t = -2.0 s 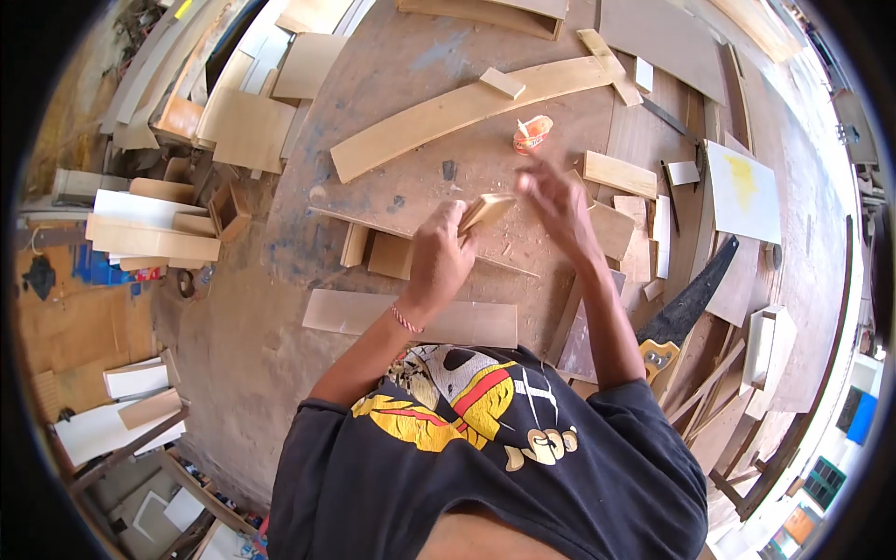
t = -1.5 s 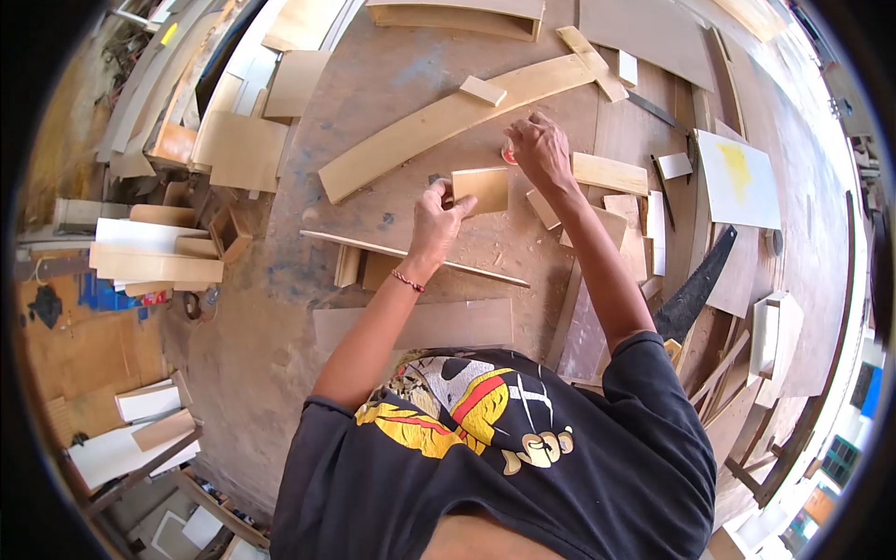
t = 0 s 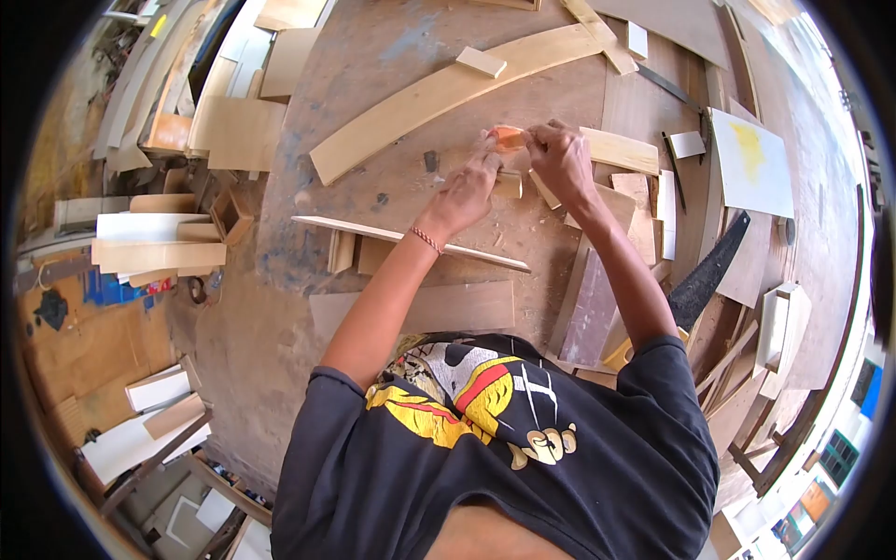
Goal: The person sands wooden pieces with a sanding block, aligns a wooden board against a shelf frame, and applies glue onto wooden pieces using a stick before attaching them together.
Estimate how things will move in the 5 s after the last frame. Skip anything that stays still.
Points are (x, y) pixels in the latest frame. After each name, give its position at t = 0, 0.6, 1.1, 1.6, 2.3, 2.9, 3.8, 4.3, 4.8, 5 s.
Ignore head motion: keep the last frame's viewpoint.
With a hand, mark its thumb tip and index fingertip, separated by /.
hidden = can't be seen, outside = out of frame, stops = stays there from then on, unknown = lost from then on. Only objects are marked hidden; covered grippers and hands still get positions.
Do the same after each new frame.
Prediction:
small square wooden block: (508, 183) (469, 162) (449, 162) stops
orange plastic glue cup: (505, 139) (517, 130) (501, 142) (498, 197) (492, 189) (490, 186) (593, 176) (597, 151) (537, 108) (540, 108)
flat wooden glue stick: (518, 139) (537, 129) (539, 147) (533, 184) (545, 174) (507, 195) (592, 189) (625, 170) (577, 130) (586, 125)
left hand: (491, 177)/(496, 166) (456, 171)/(446, 155) (517, 171)/(474, 114) (509, 195)/(499, 170) (491, 182)/(491, 161) (473, 198)/(477, 169) (542, 160)/(561, 137) (578, 166)/(587, 137) (546, 141)/(533, 103) (547, 134)/(536, 100)
right hand: (531, 138)/(531, 141) (549, 126)/(549, 123) (550, 140)/(542, 144) (551, 183)/(543, 178) (564, 174)/(556, 172) (516, 204)/(518, 197) (599, 185)/(587, 187) (657, 194)/(640, 196) (602, 157)/(593, 156) (612, 153)/(615, 146)

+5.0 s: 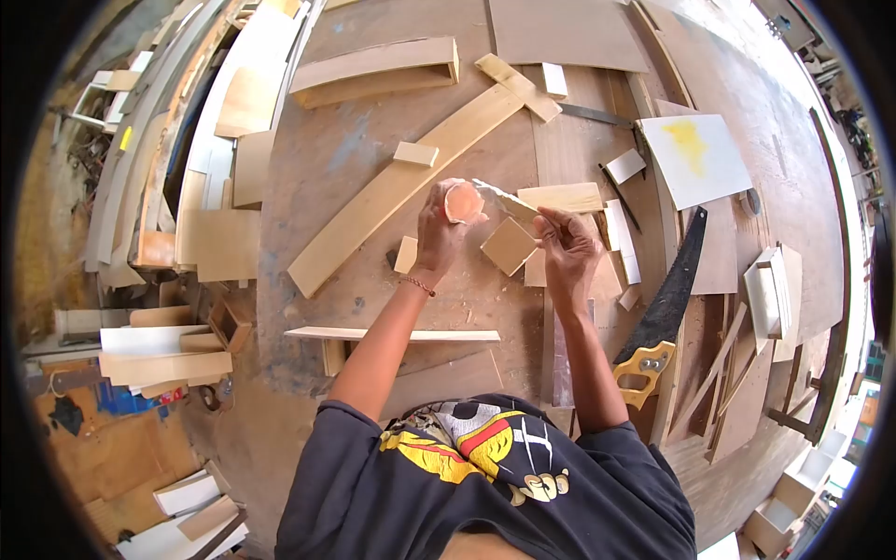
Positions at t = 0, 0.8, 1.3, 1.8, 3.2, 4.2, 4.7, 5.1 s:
small square wooden block: (406, 255) (406, 255) (406, 255) (406, 255) (406, 255) (406, 278) (396, 323) (385, 324)
orange plastic glue cup: (463, 203) (416, 276) (412, 292) (420, 288) (457, 203) (447, 227) stops
flat wooden glue stick: (510, 202) (465, 261) (430, 308) (434, 302) (502, 222) (460, 256) (417, 295) (406, 303)
left hand: (483, 215)/(464, 188) (431, 275)/(423, 248) (402, 272)/(391, 263) (409, 266)/(399, 257) (482, 225)/(456, 199) (421, 312)/(402, 257) (410, 359)/(392, 293) (402, 360)/(382, 300)
right hand: (539, 219)/(541, 211) (453, 299)/(445, 283) (438, 307)/(432, 297) (453, 304)/(447, 306) (520, 246)/(516, 245) (498, 279)/(491, 264) (464, 314)/(450, 299) (456, 319)/(441, 308)

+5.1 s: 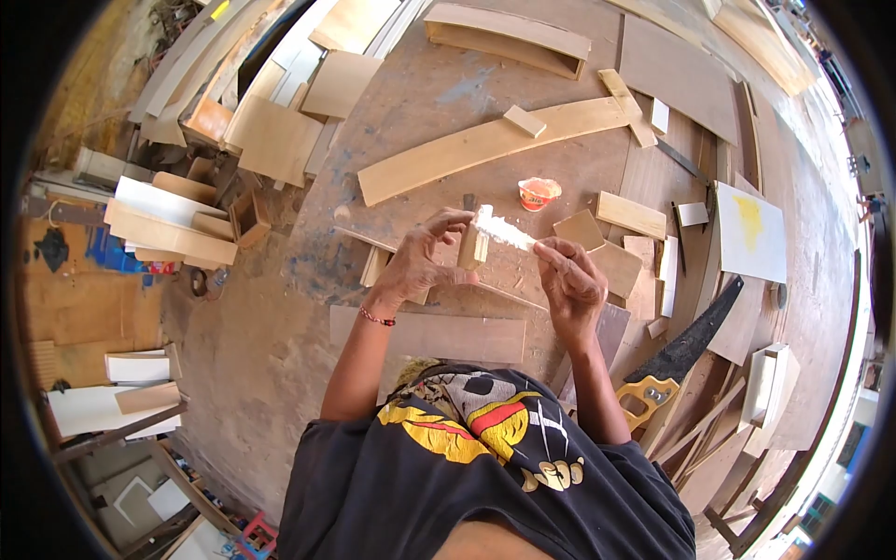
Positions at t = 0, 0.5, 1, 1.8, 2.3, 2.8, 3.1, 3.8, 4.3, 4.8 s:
flat wooden glue stick: (505, 231) (525, 230) (498, 277) (500, 244) (521, 225) (499, 256) (519, 213) (509, 224) (480, 283) (549, 185)
left hand: (476, 284)/(477, 222) (483, 291)/(484, 231) (478, 284)/(477, 238) (461, 244)/(480, 247) (464, 245)/(483, 249) (460, 246)/(477, 243) (465, 246)/(485, 248) (473, 247)/(491, 248) (462, 240)/(480, 242) (480, 244)/(477, 236)
right hand: (544, 264)/(538, 247) (559, 261)/(556, 242) (537, 293)/(530, 275) (523, 268)/(525, 244) (542, 255)/(545, 232) (531, 274)/(527, 254) (546, 242)/(547, 217) (545, 255)/(537, 225) (516, 295)/(508, 274) (580, 183)/(574, 174)

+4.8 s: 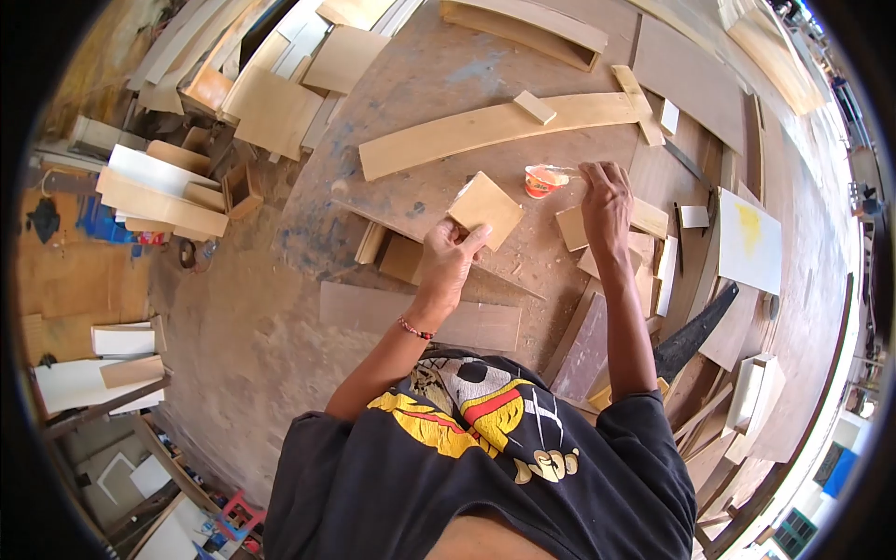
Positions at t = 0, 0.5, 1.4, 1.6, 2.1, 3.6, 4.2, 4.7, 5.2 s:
small square wooden block: (484, 211) (455, 252) (450, 325) (435, 321) (430, 324) (495, 186) (444, 315) (462, 321) (460, 330)
left hand: (486, 226)/(483, 218) (448, 266)/(445, 265) (431, 339)/(430, 326) (427, 335)/(427, 329) (408, 322)/(427, 328) (481, 180)/(496, 180) (441, 317)/(430, 314) (464, 330)/(449, 330) (445, 330)/(453, 332)
right hand: (591, 173)/(586, 165) (570, 215)/(578, 192) (531, 327)/(540, 331) (526, 330)/(529, 329) (580, 244)/(596, 232) (572, 186)/(585, 172) (514, 297)/(510, 274) (520, 291)/(525, 268) (532, 325)/(543, 308)

